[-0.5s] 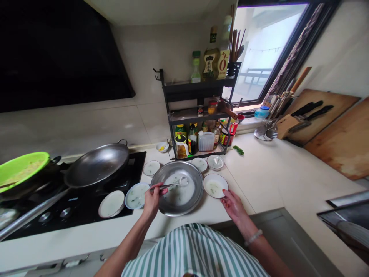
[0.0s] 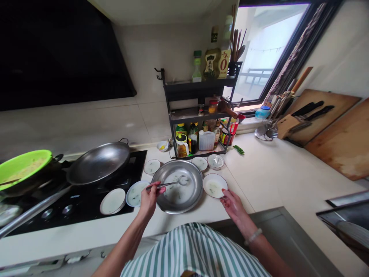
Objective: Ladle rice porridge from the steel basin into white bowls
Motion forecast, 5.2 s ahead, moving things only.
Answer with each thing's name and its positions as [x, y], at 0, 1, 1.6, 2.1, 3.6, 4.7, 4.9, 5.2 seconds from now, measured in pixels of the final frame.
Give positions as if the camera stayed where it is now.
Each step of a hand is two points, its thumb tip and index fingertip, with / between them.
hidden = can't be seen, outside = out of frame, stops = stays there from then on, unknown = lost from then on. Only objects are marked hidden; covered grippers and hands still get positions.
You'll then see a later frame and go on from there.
steel ladle: [175, 182] [186, 177] [194, 180] [171, 181] [173, 180] [196, 183] [187, 175] [172, 180]
left hand: [156, 184]/[159, 182] [163, 174]/[167, 173] [180, 191]/[187, 186] [163, 183]/[164, 181] [152, 179]/[156, 178] [184, 196]/[191, 190] [167, 179]/[172, 176] [162, 181]/[163, 180]

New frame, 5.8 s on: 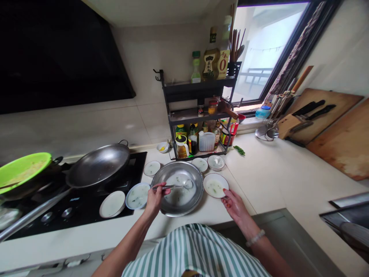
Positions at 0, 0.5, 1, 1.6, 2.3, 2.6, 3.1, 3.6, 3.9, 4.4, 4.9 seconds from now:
steel ladle: [178, 186] [176, 185] [175, 179] [193, 181] [180, 179] [172, 182] [177, 185] [175, 185] [174, 182] [182, 177] [192, 180]
left hand: [163, 184]/[166, 183] [158, 185]/[162, 183] [156, 180]/[159, 178] [176, 183]/[182, 180] [159, 180]/[163, 178] [161, 183]/[163, 182] [162, 184]/[165, 182] [157, 184]/[160, 182] [156, 182]/[159, 180] [161, 175]/[164, 174] [179, 194]/[189, 187]

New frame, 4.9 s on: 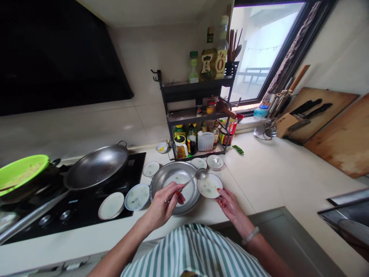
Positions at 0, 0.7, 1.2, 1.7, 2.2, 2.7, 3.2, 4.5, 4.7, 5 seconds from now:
steel ladle: [191, 180] [175, 177] [168, 189] [168, 190] [168, 189] [167, 189] [166, 190] [194, 188] [197, 190] [196, 193]
white bowl with dark rim: [210, 186] [213, 185] [219, 185] [218, 182] stops
left hand: [177, 194]/[187, 187] [158, 180]/[161, 178] [154, 188]/[156, 188] [155, 190]/[156, 189] [154, 190]/[155, 188] [152, 190]/[153, 189] [153, 191]/[154, 190] [157, 206]/[158, 220] [164, 207]/[166, 214] [170, 206]/[170, 201]
right hand: [217, 188]/[219, 190] [221, 189]/[222, 190] [224, 190]/[226, 191] [222, 186]/[225, 188] [253, 197]/[255, 200] unknown

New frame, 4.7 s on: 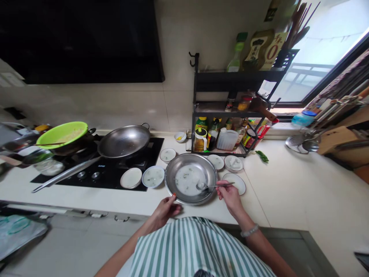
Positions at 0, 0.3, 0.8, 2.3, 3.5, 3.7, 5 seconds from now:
steel ladle: [211, 186] [210, 188] [210, 188] [219, 189] [199, 173] [195, 169] [206, 174]
left hand: [176, 193]/[176, 199] [180, 193]/[181, 188] [178, 193]/[177, 187] [176, 187]/[176, 181] stops
right hand: [217, 185]/[217, 183] [215, 191]/[215, 185] [218, 189]/[215, 186] [226, 193]/[222, 190] [208, 172]/[206, 172] [200, 175]/[196, 171] [208, 180]/[203, 177]

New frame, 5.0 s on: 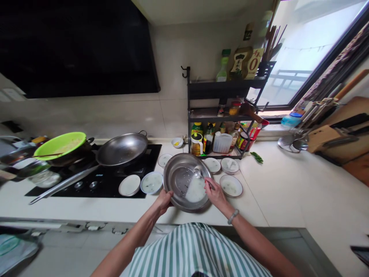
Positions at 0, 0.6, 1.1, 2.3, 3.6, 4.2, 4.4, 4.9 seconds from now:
steel ladle: [202, 177] [214, 188] [217, 190] [250, 193] [212, 186] [215, 186] [217, 185] [245, 189]
right hand: [205, 182]/[200, 180] [220, 196]/[215, 192] [229, 192]/[227, 191] [263, 198]/[261, 196] [220, 192]/[217, 190] [227, 185]/[226, 186] [231, 185]/[230, 186] [260, 192]/[258, 191]

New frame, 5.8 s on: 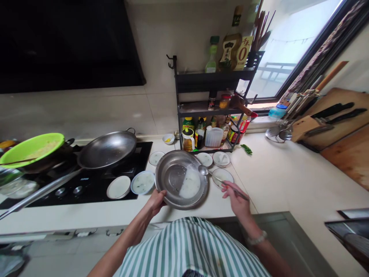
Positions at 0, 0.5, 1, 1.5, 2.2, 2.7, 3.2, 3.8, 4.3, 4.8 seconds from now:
steel ladle: [216, 178] [193, 179] [187, 198] [209, 183] [211, 182] [212, 184] [223, 182] [242, 181] [238, 183] [204, 182]
right hand: [228, 186]/[224, 183] [202, 192]/[194, 188] [199, 214]/[190, 212] [216, 190]/[211, 187] [224, 181]/[223, 182] [226, 183]/[225, 183] [239, 184]/[237, 184] [253, 197]/[249, 192] [252, 191]/[250, 189] [211, 187]/[208, 185]

